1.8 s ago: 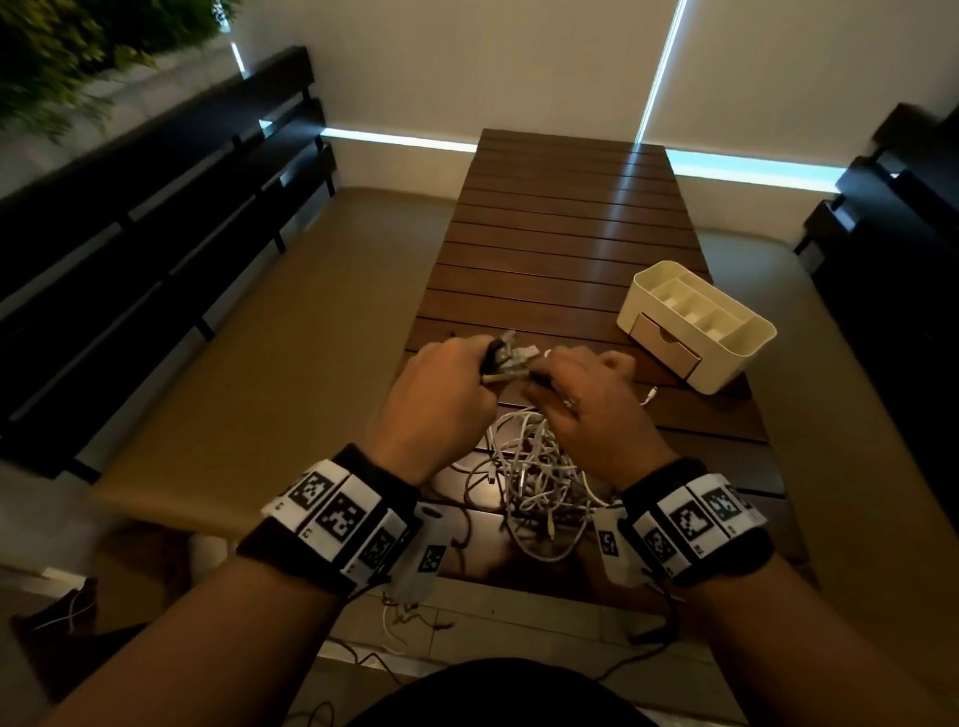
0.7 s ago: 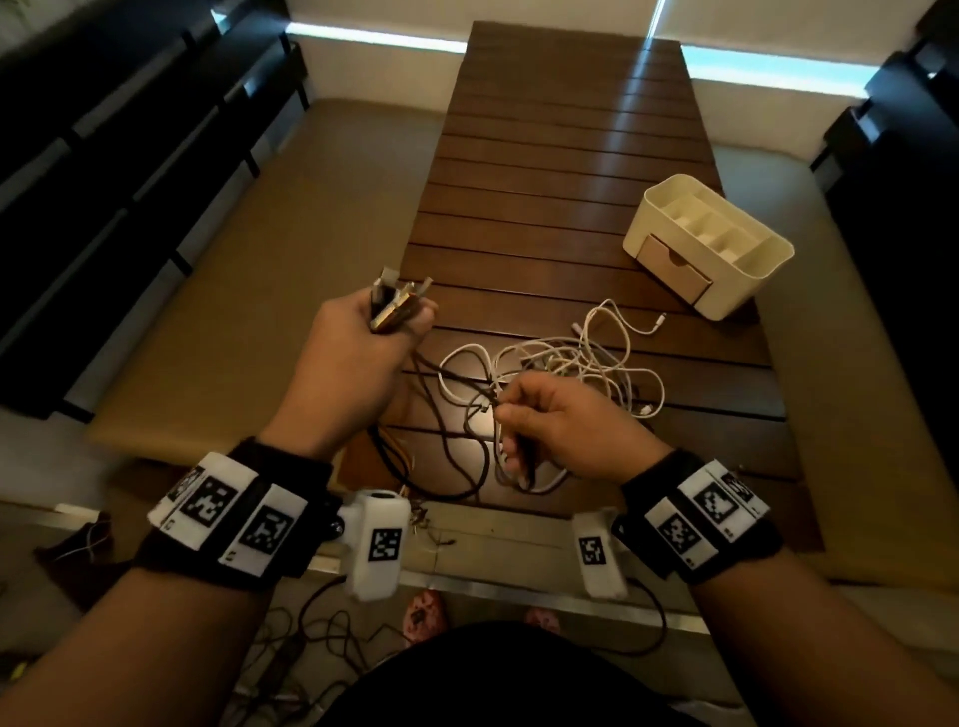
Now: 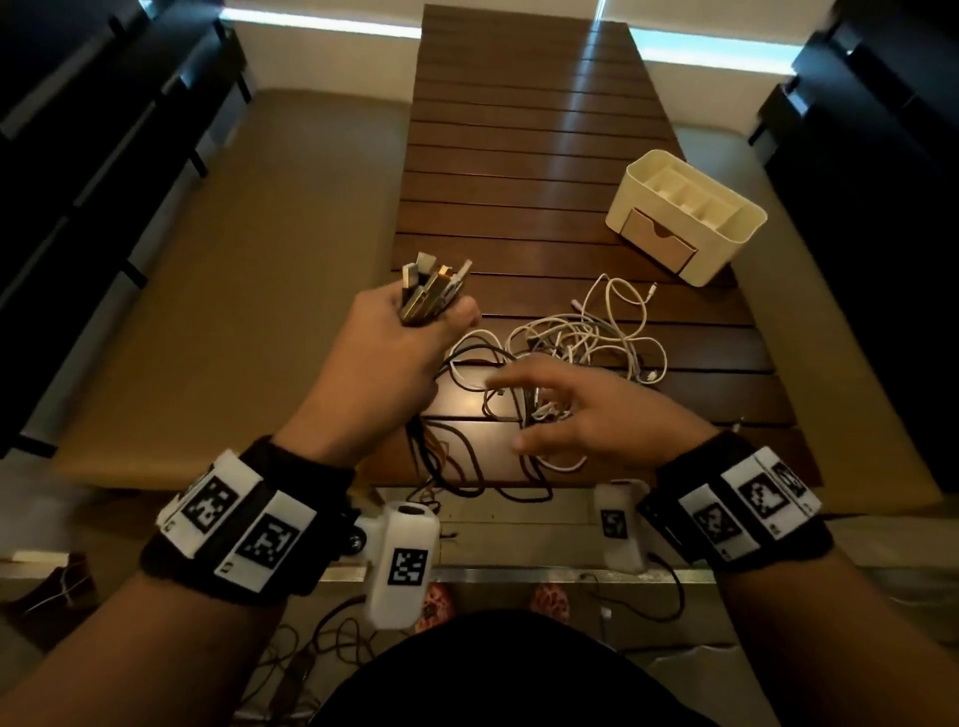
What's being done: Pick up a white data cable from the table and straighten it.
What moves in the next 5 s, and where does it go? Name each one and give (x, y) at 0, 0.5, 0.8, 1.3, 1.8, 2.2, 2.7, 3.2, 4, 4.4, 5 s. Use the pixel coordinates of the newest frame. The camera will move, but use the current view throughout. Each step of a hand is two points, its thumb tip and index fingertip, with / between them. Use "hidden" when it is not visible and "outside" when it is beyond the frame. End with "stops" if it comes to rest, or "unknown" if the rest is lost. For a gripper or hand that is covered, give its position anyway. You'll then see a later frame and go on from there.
bundle of USB data cables: (427, 297) (355, 213) (308, 151) (325, 211) (340, 263) (349, 274) (406, 289) (452, 292) (492, 254) (504, 231) (540, 248)
black data cable: (472, 435) (433, 425) (427, 406) (461, 402) (472, 449) (477, 469) (463, 466) (492, 447) (524, 406) (535, 368) (557, 385)
white data cable: hidden hidden hidden hidden hidden hidden hidden (535, 372) (544, 353) (662, 195) (584, 264)
tangled pile of cables: (581, 348) (581, 348) (581, 348) (581, 348) (581, 348) (581, 348) (581, 348) (581, 348) (581, 348) (656, 274) (651, 325)
left hand: (463, 300)/(464, 319) (405, 207)/(418, 235) (345, 143)/(358, 175) (369, 207)/(381, 234) (382, 258)/(392, 282) (390, 269)/(399, 291) (443, 284)/(450, 308) (488, 286)/(494, 307) (527, 249)/(531, 271) (520, 244)/(543, 242) (566, 246)/(582, 253)
right hand: (509, 436)/(487, 384) (407, 404)/(407, 336) (433, 460)/(456, 496) (504, 416)/(500, 408) (529, 406)/(534, 399) (519, 455)/(517, 453) (552, 385)/(535, 384) (548, 380)/(530, 373) (540, 347)/(535, 344) (665, 148)/(673, 142) (596, 266)/(590, 252)

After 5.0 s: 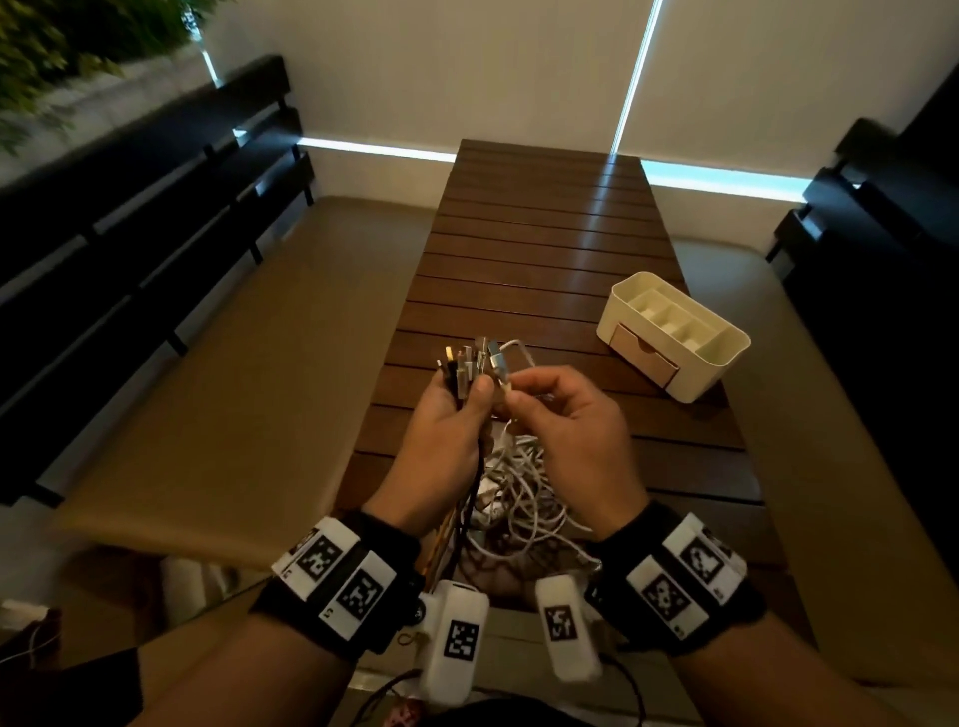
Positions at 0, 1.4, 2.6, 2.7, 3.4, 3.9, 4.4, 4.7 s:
bundle of USB data cables: (465, 375) (410, 301) (443, 369) (444, 368) (356, 381) (465, 373) (346, 285) (351, 349)
black data cable: (468, 510) (450, 460) hidden hidden hidden hidden hidden hidden
white data cable: (506, 393) (483, 377) (490, 380) (494, 387) (467, 416) (491, 392) (446, 365) (428, 438)
tangled pile of cables: (517, 487) (517, 487) (517, 487) (517, 487) (558, 474) (512, 488) (514, 469) (511, 487)
left hand: (488, 376)/(507, 381) (443, 291)/(467, 316) (500, 388)/(490, 409) (497, 387)/(492, 399) (401, 385)/(398, 383) (500, 390)/(491, 407) (392, 284)/(389, 319) (390, 347)/(392, 359)
right hand: (518, 395)/(513, 382) (559, 395)/(547, 369) (496, 377)/(496, 383) (500, 376)/(502, 385) (539, 385)/(540, 397) (503, 382)/(494, 383) (556, 425)/(554, 437) (526, 443)/(519, 438)

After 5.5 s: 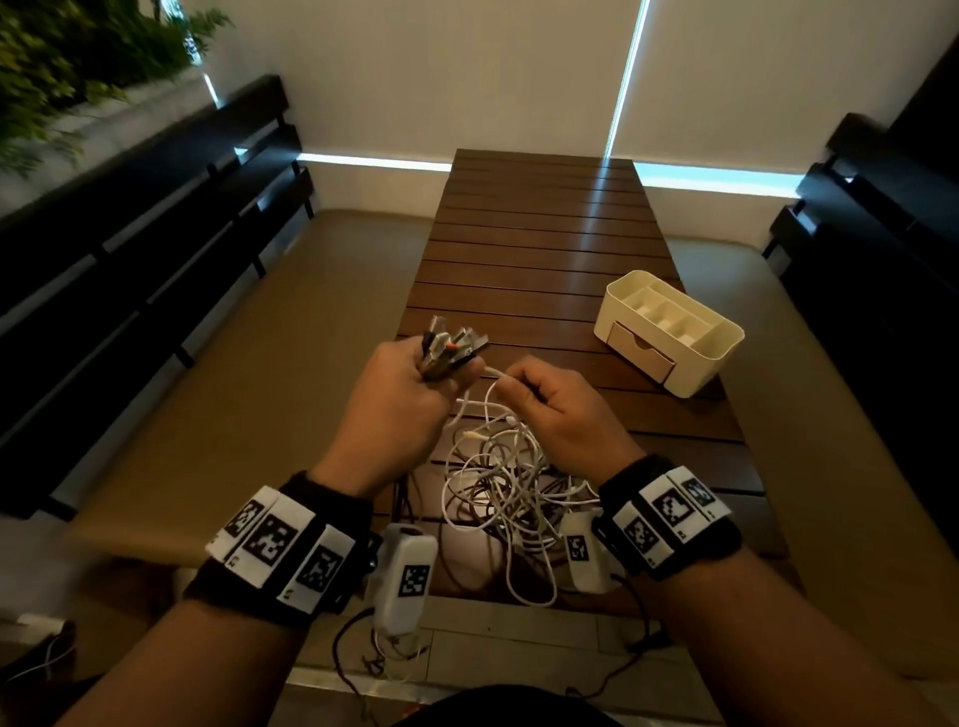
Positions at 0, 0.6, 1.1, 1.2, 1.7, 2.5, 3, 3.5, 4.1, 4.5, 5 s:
bundle of USB data cables: (447, 354) (386, 370) (456, 356) (450, 343) (317, 347) (358, 389) (351, 413) (424, 497) (384, 484) (388, 430) (398, 433)
white data cable: (489, 375) (464, 401) (494, 371) (491, 373) (464, 327) (423, 575) (421, 639) (428, 579) (397, 595) (411, 565) (430, 587)
tangled pile of cables: (502, 480) (534, 458) (500, 466) (494, 466) (527, 475) stops
left hand: (479, 359)/(474, 382) (408, 378)/(400, 402) (485, 366)/(472, 385) (482, 354)/(472, 380) (356, 365)/(353, 388) (397, 410)/(388, 423) (383, 440)/(371, 449) (443, 536)/(414, 547) (420, 510)/(400, 542) (422, 445)/(414, 474) (435, 451)/(425, 480)
right hand: (499, 380)/(497, 397) (523, 358)/(520, 369) (500, 368)/(499, 377) (499, 380)/(504, 392) (545, 378)/(545, 379) (512, 557)/(521, 574) (567, 683)/(571, 689) (454, 581)/(462, 522) (466, 601)/(465, 544) (359, 589)/(371, 546) (483, 678)/(477, 585)

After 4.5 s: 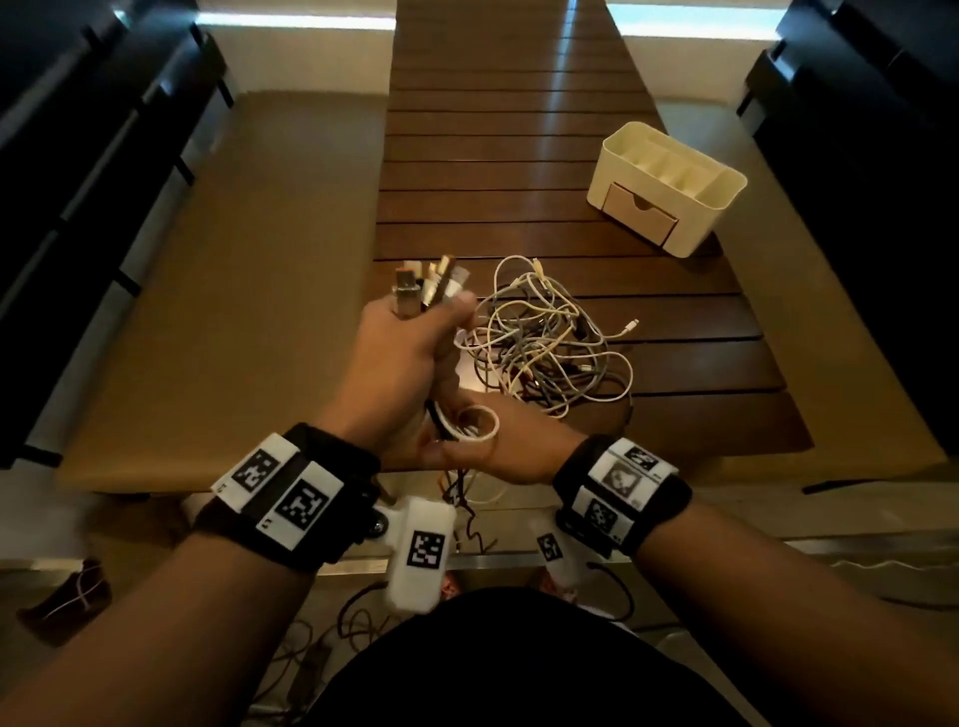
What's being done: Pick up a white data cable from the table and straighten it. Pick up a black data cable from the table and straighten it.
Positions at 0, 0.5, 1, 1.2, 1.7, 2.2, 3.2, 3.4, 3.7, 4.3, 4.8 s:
bundle of USB data cables: (424, 292) (443, 289) (505, 234) (466, 199) (516, 245) (535, 235) (471, 327) (463, 301) (495, 278) (562, 269) (523, 252)
white data cable: (472, 424) (503, 435) (540, 473) (531, 395) (587, 435) (588, 375) (543, 441) hidden hidden hidden hidden
black data cable: hidden hidden hidden hidden hidden (736, 393) (626, 413) (656, 281) (645, 271) (613, 269) (577, 277)
left hand: (467, 301)/(469, 329) (484, 305)/(482, 334) (568, 245)/(574, 276) (538, 198)/(549, 231) (552, 252)/(555, 286) (589, 239)/(596, 269) (506, 326)/(510, 355) (499, 289)/(503, 320) (528, 262)/(527, 302) (614, 274)/(602, 290) (560, 246)/(574, 256)
right hand: (419, 455)/(418, 418) (549, 513)/(521, 444) (465, 462)/(473, 457) (500, 493)/(529, 496) (551, 502)/(519, 423) (544, 425)/(530, 409) (629, 402)/(616, 400) (657, 289)/(652, 282) (638, 251)/(642, 244) (595, 285)/(587, 280) (572, 283)/(555, 265)

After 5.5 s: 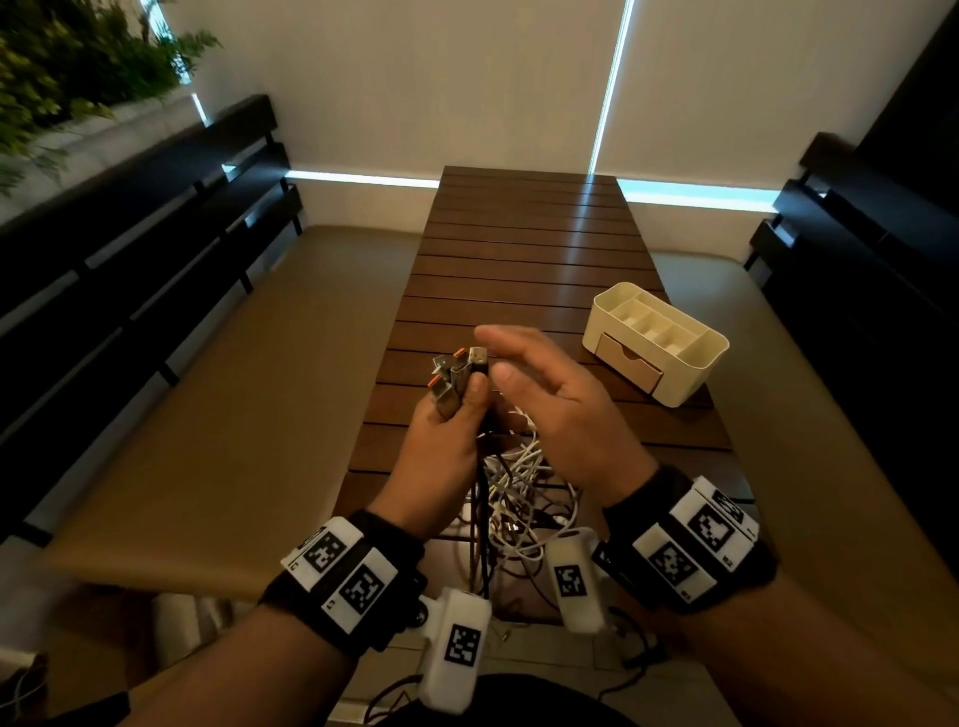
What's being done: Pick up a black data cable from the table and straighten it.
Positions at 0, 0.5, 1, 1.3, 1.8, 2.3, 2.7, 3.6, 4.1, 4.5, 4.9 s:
bundle of USB data cables: (456, 384) (390, 338) (431, 374) (430, 372) (474, 355) (430, 403) (470, 362) (472, 386) (403, 393) (467, 373) (407, 371)
black data cable: (482, 412) (462, 469) (507, 445) (523, 428) (535, 366) (567, 326) (518, 378) (514, 388) (504, 363) (508, 370) (497, 339)
left hand: (484, 373)/(513, 378) (431, 331)/(419, 366) (478, 394)/(477, 393) (476, 386)/(464, 396) (513, 365)/(510, 381) (459, 419)/(449, 430) (497, 372)/(497, 370) (509, 399)/(510, 398) (434, 399)/(432, 411) (502, 385)/(495, 389) (440, 375)/(435, 393)
right hand: (500, 367)/(480, 330) (469, 490)/(479, 507) (536, 424)/(527, 413) (566, 390)/(550, 401) (549, 361)/(536, 377) (623, 308)/(608, 315) (528, 375)/(516, 377) (503, 394)/(505, 395) (575, 364)/(570, 381) (505, 365)/(499, 372) (553, 370)/(535, 388)

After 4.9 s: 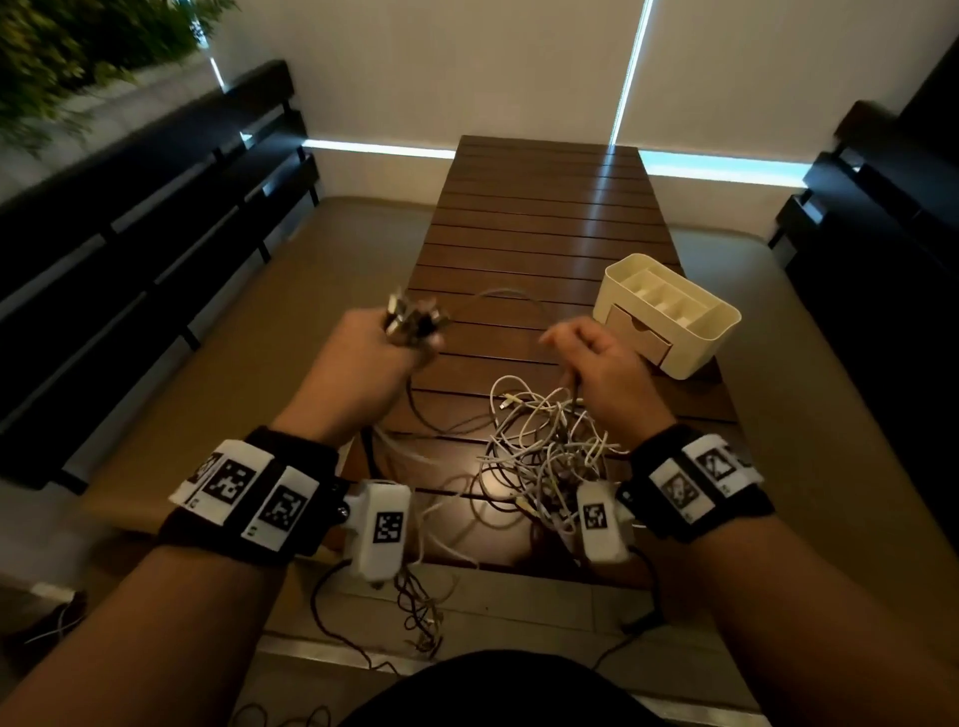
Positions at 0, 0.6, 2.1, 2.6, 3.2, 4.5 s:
bundle of USB data cables: (411, 322) (402, 290) (386, 378) (374, 382) (369, 338) (378, 389)
black data cable: (498, 292) (477, 317) (462, 452) (398, 494) (397, 493) (387, 523)
left hand: (443, 328)/(437, 343) (446, 285)/(447, 293) (422, 396)/(420, 397) (413, 406)/(401, 413) (406, 349)/(411, 360) (415, 394)/(411, 394)
right hand: (554, 328)/(536, 345) (505, 345)/(493, 362) (514, 505)/(500, 518) (518, 612)/(534, 598) (379, 559)/(413, 580) (522, 523)/(519, 517)

